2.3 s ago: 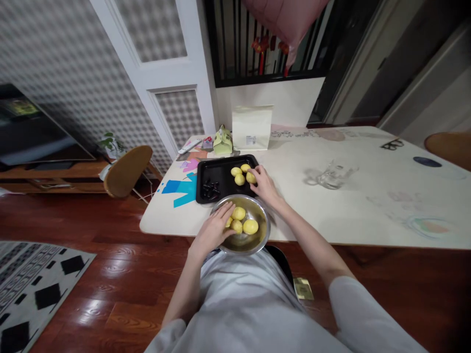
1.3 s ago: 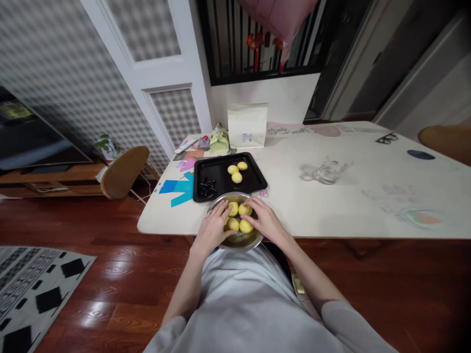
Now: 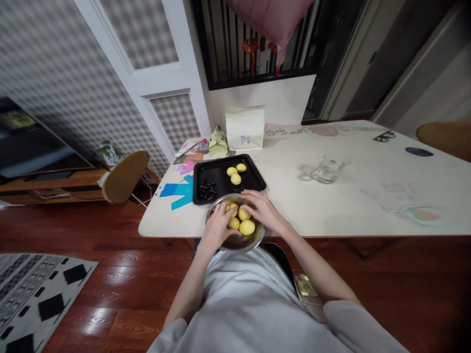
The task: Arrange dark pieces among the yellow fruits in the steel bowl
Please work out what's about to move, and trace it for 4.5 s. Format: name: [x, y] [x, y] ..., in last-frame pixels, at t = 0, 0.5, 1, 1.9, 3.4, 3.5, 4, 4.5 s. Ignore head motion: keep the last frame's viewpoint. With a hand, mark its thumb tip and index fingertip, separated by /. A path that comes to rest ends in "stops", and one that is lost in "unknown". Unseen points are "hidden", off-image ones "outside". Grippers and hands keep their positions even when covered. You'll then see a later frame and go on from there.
yellow fruit: [235, 179] [235, 178] [237, 192] hidden [246, 229] [247, 230] [248, 228] [250, 227]
yellow fruit: [241, 168] [241, 168] [241, 168] [241, 168] [242, 167] [242, 168] [244, 181] hidden
yellow fruit: [247, 227] [247, 227] [247, 227] [224, 232] [227, 234] stops
left hand: [237, 232]/[239, 209] [233, 232]/[236, 208] [228, 235]/[230, 204] [231, 246]/[229, 207] [240, 173]/[244, 162] [242, 172]/[246, 164] [244, 187]/[247, 178] [236, 234]/[243, 223]
right hand: [242, 206]/[236, 198] [236, 185]/[232, 176] [241, 198]/[231, 187] [233, 235]/[221, 224] [249, 221]/[244, 223] [249, 221]/[244, 224] [247, 234]/[240, 233] [248, 234]/[242, 233]

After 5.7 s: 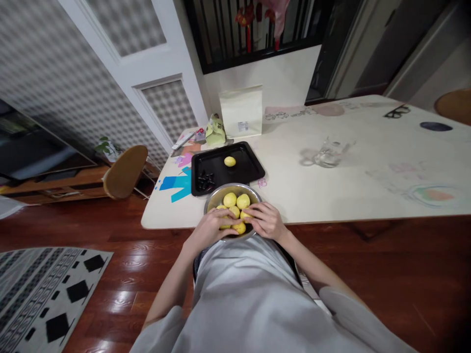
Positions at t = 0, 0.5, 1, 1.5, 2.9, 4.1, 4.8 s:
yellow fruit: [230, 161] [230, 161] [230, 161] [230, 162] [235, 190] stops
left hand: [238, 233]/[243, 223] [239, 228]/[244, 221] [224, 173]/[229, 162] [228, 167]/[236, 160] [214, 186]/[209, 170] [219, 186]/[215, 182] [219, 184]/[217, 187]
right hand: [250, 220]/[244, 221] [254, 215]/[244, 217] [255, 214]/[244, 215] [255, 215]/[243, 215] [258, 216]/[243, 215] stops

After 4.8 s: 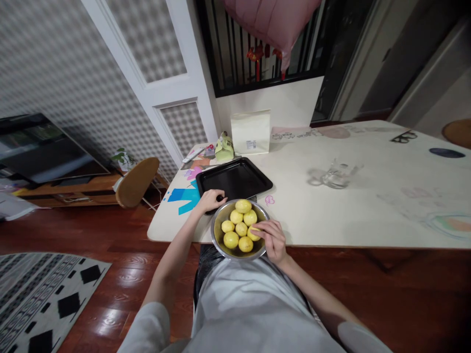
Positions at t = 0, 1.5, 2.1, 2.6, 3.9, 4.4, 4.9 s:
handful of dark oblong pieces: [219, 198] [222, 226] [218, 230] [217, 229] [222, 229] stops
left hand: [226, 199]/[223, 202] [217, 210]/[224, 223] [210, 213]/[220, 229] [212, 215]/[222, 229] [224, 217]/[232, 227] [217, 214]/[229, 228] [217, 214]/[229, 228]
right hand: [266, 235]/[250, 233] [228, 238]/[222, 233] [228, 240]/[223, 237] [256, 223]/[250, 222] [231, 234]/[226, 231] [257, 223]/[252, 220] [248, 234]/[246, 232]

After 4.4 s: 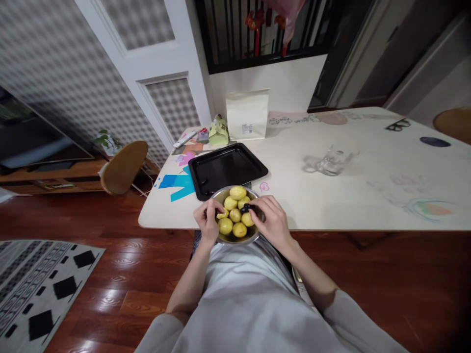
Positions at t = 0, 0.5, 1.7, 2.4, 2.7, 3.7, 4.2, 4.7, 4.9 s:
left hand: [211, 201]/[223, 214] [211, 201]/[223, 214] [222, 205]/[232, 209] [209, 200]/[228, 205] [209, 199]/[228, 205] [200, 203]/[221, 214] [198, 198]/[219, 209] stops
right hand: [251, 210]/[247, 206] [242, 219]/[240, 218] [231, 213]/[225, 211] [242, 206]/[236, 204] [242, 206]/[236, 206] [226, 226]/[224, 220] [241, 207]/[237, 205] [231, 208]/[226, 207] [230, 209]/[223, 204]

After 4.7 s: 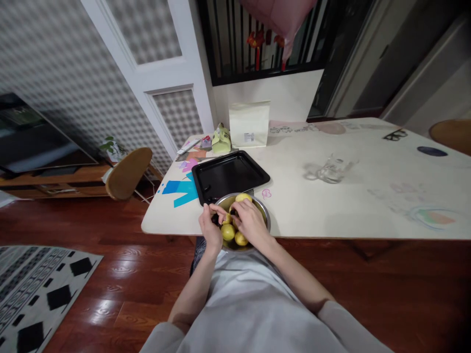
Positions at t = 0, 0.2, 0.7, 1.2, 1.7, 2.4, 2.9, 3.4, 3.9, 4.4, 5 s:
handful of dark oblong pieces: [216, 219] [215, 219] [216, 218] [221, 222] [219, 219] [217, 210] [217, 211] [218, 211] [219, 212] [227, 211] [231, 211]
left hand: [206, 204]/[225, 215] [206, 203]/[225, 215] [207, 202]/[225, 215] [209, 206]/[225, 225] [207, 205]/[222, 222] [222, 213]/[218, 204] [233, 220]/[235, 197] [229, 228]/[236, 199] [221, 218]/[224, 214] [231, 212]/[234, 211] [234, 212]/[237, 208]
right hand: [235, 215]/[229, 213] [233, 215]/[226, 210] [238, 218]/[228, 214] [232, 225]/[228, 217] [236, 221]/[234, 218] [233, 222]/[229, 221] [242, 217]/[233, 211] [246, 215]/[236, 212] [240, 226]/[232, 229] [249, 215]/[242, 215] [241, 213]/[238, 214]

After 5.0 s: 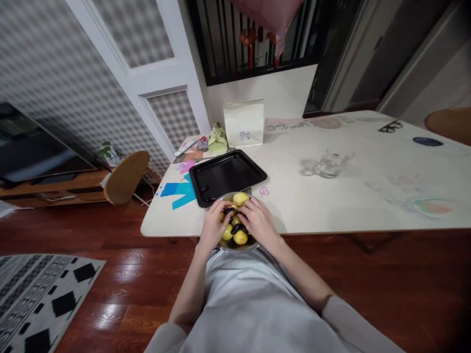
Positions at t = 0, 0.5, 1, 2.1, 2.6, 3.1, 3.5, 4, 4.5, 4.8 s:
handful of dark oblong pieces: [228, 211] [229, 213] [236, 219] stops
dark oblong piece: [205, 188] [205, 188] [205, 188] hidden hidden hidden hidden [210, 192] [233, 211] [230, 211]
left hand: [231, 212]/[234, 208] [233, 214]/[238, 210] [233, 214]/[246, 212] [210, 192]/[212, 186] [220, 199]/[216, 200] [222, 195]/[216, 200] [222, 196]/[220, 199] [218, 188]/[217, 190] [241, 215]/[238, 209] [231, 206]/[230, 205]
right hand: [239, 212]/[236, 213] [243, 210]/[241, 212] [245, 209]/[244, 213] [248, 211]/[247, 214] [247, 211]/[245, 215] [248, 212]/[246, 215] [248, 212]/[246, 215] [249, 211]/[245, 213] [245, 216]/[237, 214] [249, 219]/[244, 219]

